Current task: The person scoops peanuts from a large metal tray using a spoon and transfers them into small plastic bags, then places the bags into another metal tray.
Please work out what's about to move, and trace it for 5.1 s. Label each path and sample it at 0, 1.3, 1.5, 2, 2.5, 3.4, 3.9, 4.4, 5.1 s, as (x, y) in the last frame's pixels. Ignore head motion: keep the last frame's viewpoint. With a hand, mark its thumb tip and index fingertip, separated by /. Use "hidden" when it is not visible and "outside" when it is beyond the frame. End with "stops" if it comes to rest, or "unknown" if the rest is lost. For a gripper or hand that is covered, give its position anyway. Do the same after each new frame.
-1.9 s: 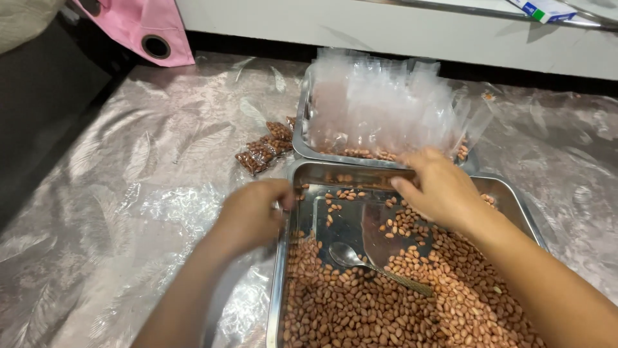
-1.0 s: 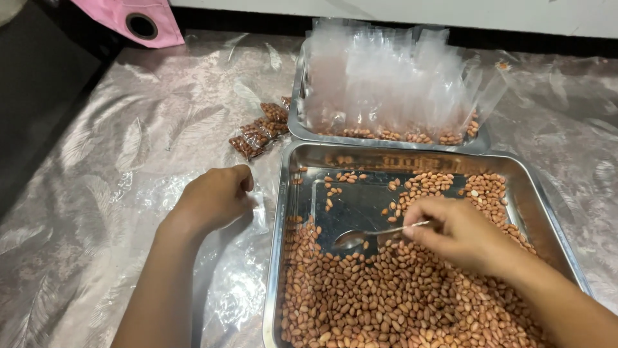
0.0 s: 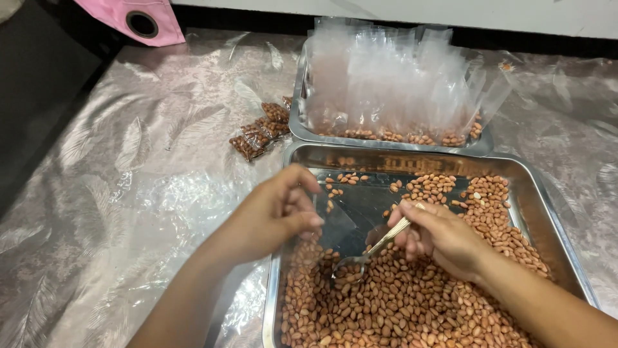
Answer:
metal spoon with gold handle: (374, 249) (409, 215) (423, 184) (377, 239) (372, 245) (363, 258) (363, 258) (367, 248) (488, 176)
small clear plastic bag: (326, 220) (350, 250) (348, 241) (359, 224) (368, 243) (318, 125) (314, 125) (314, 117) (314, 117)
small clear plastic bag: hidden hidden hidden hidden hidden hidden hidden (248, 201) (331, 246)
left hand: (318, 216)/(322, 197) (341, 250)/(354, 214) (341, 237)/(350, 225) (342, 225)/(351, 204) (354, 236)/(365, 221) (354, 240)/(361, 232) (340, 221)/(345, 216) (240, 209)/(245, 192) (335, 215)/(342, 203)
right hand: (408, 205)/(392, 224) (465, 207)/(439, 205) (502, 163)/(470, 170) (410, 231)/(391, 225) (387, 275)/(370, 240) (332, 134)/(332, 132) (332, 141)/(329, 120) (388, 255)/(387, 245) (513, 183)/(518, 183)

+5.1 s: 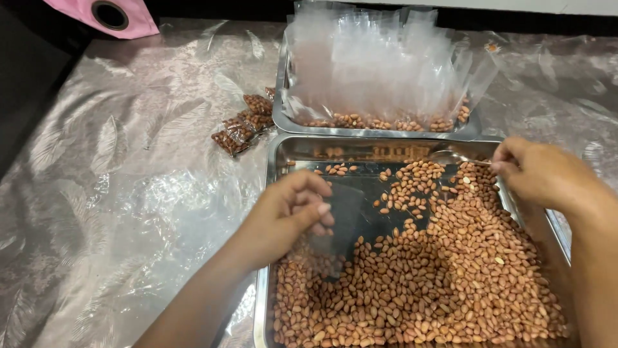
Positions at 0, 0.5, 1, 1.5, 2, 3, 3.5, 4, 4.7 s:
metal spoon with gold handle: (475, 161) (423, 246) (397, 229) (420, 194) (406, 187) (360, 252) (357, 262) stops
small clear plastic bag: (321, 242) (335, 235) (342, 241) (344, 236) (334, 247) (346, 214) (355, 233) (353, 241) (328, 120)
left hand: (323, 209)/(330, 197) (335, 220)/(341, 214) (341, 241)/(346, 215) (342, 239)/(344, 219) (340, 233)/(344, 211) (328, 209)/(332, 198) (341, 228)/(353, 215) (354, 242)/(356, 241) (340, 233)/(345, 214)
right hand: (500, 168)/(505, 167) (437, 243)/(432, 247) (406, 177)/(396, 197) (455, 139)/(443, 160) (451, 147)/(434, 163) (391, 231)/(383, 241) (374, 234)/(366, 232) (365, 246)/(361, 243) (346, 127)/(342, 117)

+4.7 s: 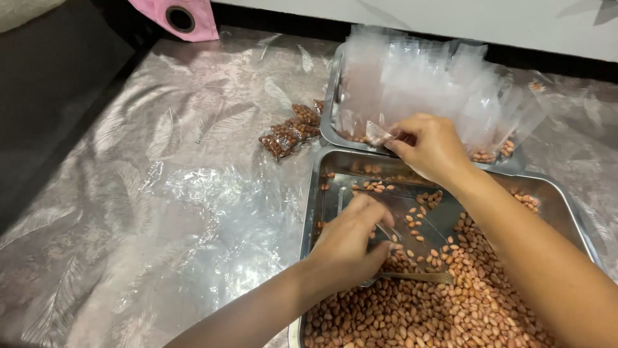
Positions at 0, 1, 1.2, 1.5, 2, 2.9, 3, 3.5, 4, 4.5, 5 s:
metal spoon with gold handle: (401, 276) (401, 276) (401, 276) (401, 276) (397, 271) (453, 218) (434, 245) (416, 241) (419, 240) (471, 226) (495, 201)
small clear plastic bag: (380, 135) (375, 132) (367, 128) (367, 128) (367, 128) hidden hidden hidden hidden hidden hidden
small clear plastic bag: hidden hidden hidden hidden (278, 188) (287, 164) (294, 147) (367, 228) (362, 225) (393, 214) (393, 216)
left hand: (382, 245)/(388, 227) (389, 244)/(389, 235) (373, 224)/(384, 211) (287, 204)/(273, 180) (273, 197)/(275, 187) (272, 160)/(282, 155) (286, 147)/(290, 144) (345, 199)/(358, 167) (342, 215)/(368, 200) (361, 218)/(370, 204) (363, 222)/(372, 208)
right hand: (394, 143)/(391, 134) (387, 142)/(383, 143) (385, 146)/(387, 122) (423, 231)/(419, 216) (417, 278)/(418, 267) (480, 219)/(479, 225) (457, 243)/(460, 250) (442, 210)/(427, 210) (461, 188)/(442, 207) (523, 162)/(516, 187) (569, 154)/(557, 177)

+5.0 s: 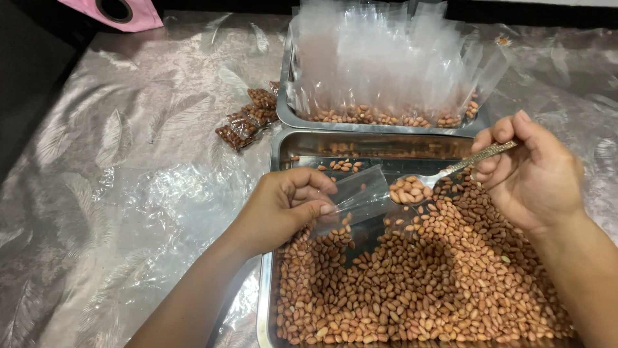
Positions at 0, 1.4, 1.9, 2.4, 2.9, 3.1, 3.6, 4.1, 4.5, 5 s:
metal spoon with gold handle: (448, 171) (376, 258) (376, 258) (376, 258) (376, 258) (376, 258) (376, 258) (376, 258) (370, 269) (436, 172)
small clear plastic bag: (355, 198) (349, 221) (373, 220) (374, 211) (523, 99) (487, 99) (459, 116) (456, 112) stops
left hand: (326, 209)/(333, 193) (349, 220)/(351, 208) (367, 239)/(359, 242) (365, 235)/(365, 234) (364, 233)/(364, 225) (363, 237)/(366, 231) (359, 238)/(361, 236) (263, 220)/(250, 193) (239, 207)/(247, 205) (228, 195)/(240, 198)
right hand: (524, 113)/(514, 138) (395, 260)/(379, 242) (375, 247)/(372, 238) (378, 248)/(372, 233) (531, 109)/(532, 106) (496, 103)/(496, 101) (468, 122)/(463, 116) (435, 200)/(436, 188) (402, 267)/(399, 263) (468, 150)/(454, 153)

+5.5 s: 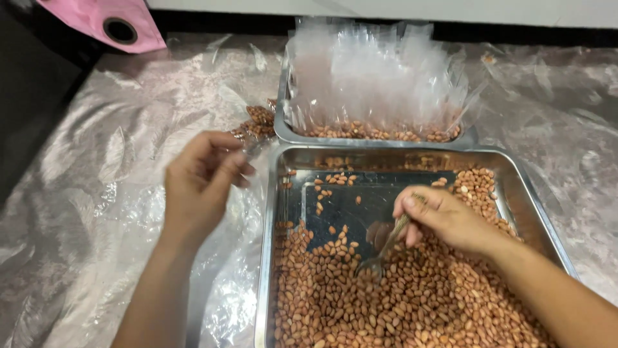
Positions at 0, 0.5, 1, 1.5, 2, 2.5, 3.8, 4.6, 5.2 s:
metal spoon with gold handle: (389, 243) (393, 235) (405, 217) (393, 216) (396, 209) (422, 178) (350, 254) stops
small clear plastic bag: (247, 169) (334, 266) (327, 264) (327, 267) (343, 242) (333, 229) (412, 128) (388, 129) (399, 137)
left hand: (240, 152)/(242, 138) (341, 255)/(351, 217) (341, 253)/(346, 223) (339, 241)/(344, 221) (344, 225)/(356, 223) (330, 204)/(347, 209) (346, 221)/(349, 216) (345, 221)/(348, 215) (234, 228)/(264, 208)
right hand: (408, 195)/(397, 215) (425, 180)/(407, 201) (456, 167)/(440, 182) (447, 175)/(430, 188) (451, 208)/(431, 205) (487, 153)/(463, 158) (425, 140)/(419, 137) (392, 141)/(389, 131) (406, 154)/(402, 126)

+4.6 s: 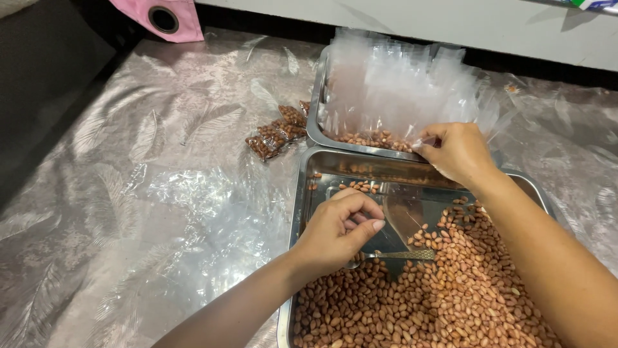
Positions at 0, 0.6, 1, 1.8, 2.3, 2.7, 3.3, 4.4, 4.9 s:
metal spoon with gold handle: (386, 255) (386, 255) (390, 251) (417, 218) (419, 232) (414, 238) (419, 234) (474, 205) (468, 213)
small clear plastic bag: (421, 141) (433, 150) (445, 144) hidden hidden hidden hidden hidden hidden
small clear plastic bag: hidden hidden (268, 202) (369, 219) (364, 225) (370, 194) (367, 216) (381, 253) (385, 248)
left hand: (379, 224)/(381, 219) (268, 219)/(298, 203) (256, 210)/(266, 205) (345, 206)/(353, 190) (339, 206)/(354, 204) (349, 204)/(351, 173) (351, 207)/(353, 173) (381, 257)/(391, 221) (384, 250)/(389, 214)
right hand: (422, 153)/(420, 143) (438, 167)/(436, 140) (421, 255)/(411, 246) (448, 196)/(429, 198) (443, 187)/(421, 208) (439, 196)/(419, 216) (453, 184)/(432, 203) (528, 176)/(503, 190) (506, 191)/(484, 202)

